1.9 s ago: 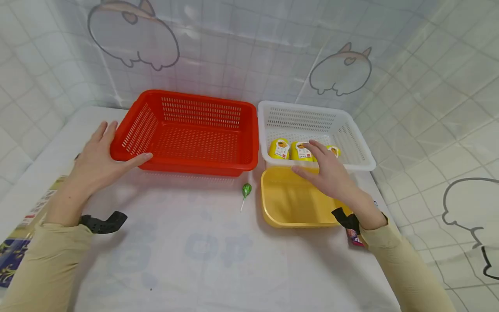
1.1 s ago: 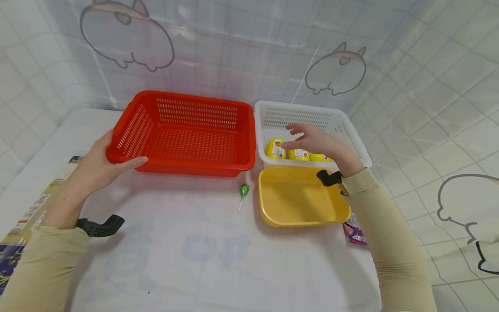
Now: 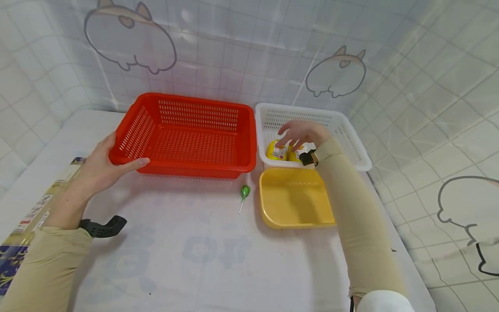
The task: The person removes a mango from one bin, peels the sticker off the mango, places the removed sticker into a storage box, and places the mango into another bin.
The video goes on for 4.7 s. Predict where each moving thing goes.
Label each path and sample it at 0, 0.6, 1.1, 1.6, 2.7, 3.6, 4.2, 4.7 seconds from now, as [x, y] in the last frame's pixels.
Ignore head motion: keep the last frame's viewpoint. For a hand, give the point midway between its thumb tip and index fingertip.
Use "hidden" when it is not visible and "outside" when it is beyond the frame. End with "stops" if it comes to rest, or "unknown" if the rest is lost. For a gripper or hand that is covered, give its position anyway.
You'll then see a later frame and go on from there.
yellow mango: [277, 151] [277, 151] [275, 151] [275, 151] [275, 151] [276, 147] [278, 144] [281, 140]
white fruit sticker: [280, 151] [280, 151] [274, 150] [272, 150] [272, 148] [275, 141] [279, 138] [282, 134]
right hand: [271, 141] [268, 147] [265, 152] [261, 153] [262, 151] [263, 145] [265, 141] [268, 137]

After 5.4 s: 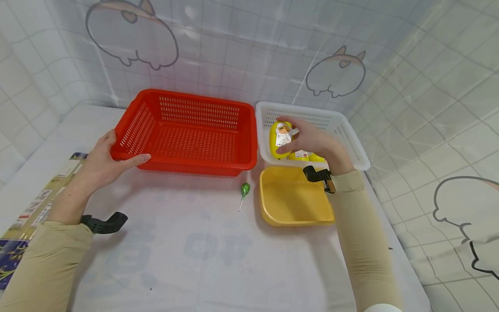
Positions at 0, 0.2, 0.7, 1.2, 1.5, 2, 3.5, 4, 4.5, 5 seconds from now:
yellow mango: [281, 140] [282, 142] [281, 152] [271, 165] [262, 175] [244, 187] [221, 209] stops
white fruit sticker: [284, 134] [285, 137] [284, 147] [275, 161] [266, 172] [248, 186] [223, 208] stops
left hand: [120, 140] [121, 140] [119, 141] [119, 140] [119, 140] [122, 140] [140, 137] [186, 176] [201, 206] [212, 211]
right hand: [270, 134] [270, 136] [270, 147] [259, 160] [250, 171] [231, 187] [207, 209] [209, 203] stops

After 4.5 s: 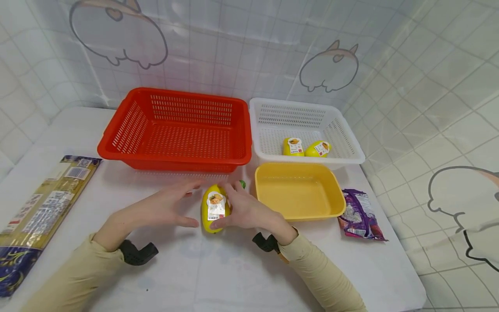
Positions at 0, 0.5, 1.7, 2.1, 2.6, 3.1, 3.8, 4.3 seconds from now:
white fruit sticker: [216, 207] [216, 208] [217, 208] [218, 208] [218, 208] [218, 208] [222, 204] [227, 199]
left hand: [195, 205] [206, 210] stops
right hand: [203, 203] [203, 204] [211, 194] [210, 195] [210, 197] [211, 198] [214, 194] [219, 190]

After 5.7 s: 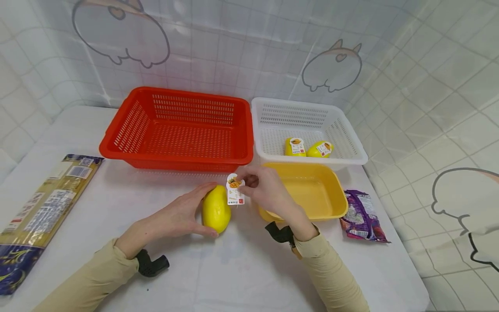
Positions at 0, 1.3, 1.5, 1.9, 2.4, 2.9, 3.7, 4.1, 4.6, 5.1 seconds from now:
white fruit sticker: [235, 190] [246, 187] [250, 186] [259, 183] [265, 182] [273, 191] stops
right hand: [231, 186] [241, 187] [244, 185] [253, 182] [261, 182] [268, 190] [267, 196] [266, 196] [264, 197] [262, 197]

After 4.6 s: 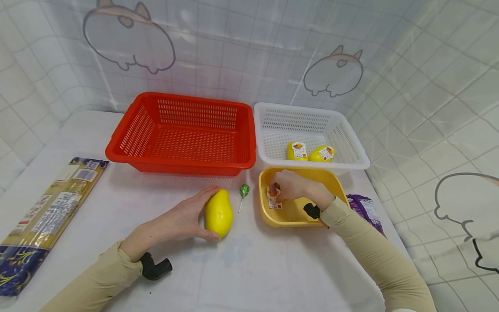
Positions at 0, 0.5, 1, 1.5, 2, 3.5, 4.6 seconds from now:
right hand: [267, 201] [264, 201] [269, 200] [271, 199] [274, 200] [269, 195] [227, 201]

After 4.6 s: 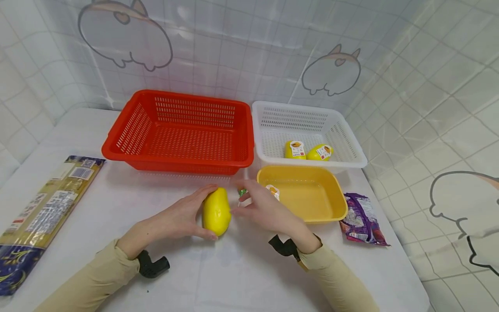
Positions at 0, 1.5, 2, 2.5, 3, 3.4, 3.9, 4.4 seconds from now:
left hand: [209, 213] [208, 212] [202, 200] [183, 180] [150, 156] [118, 141] [109, 139] [109, 140]
right hand: [224, 199] [209, 203] [208, 204] [207, 204] [205, 206] [202, 206] stops

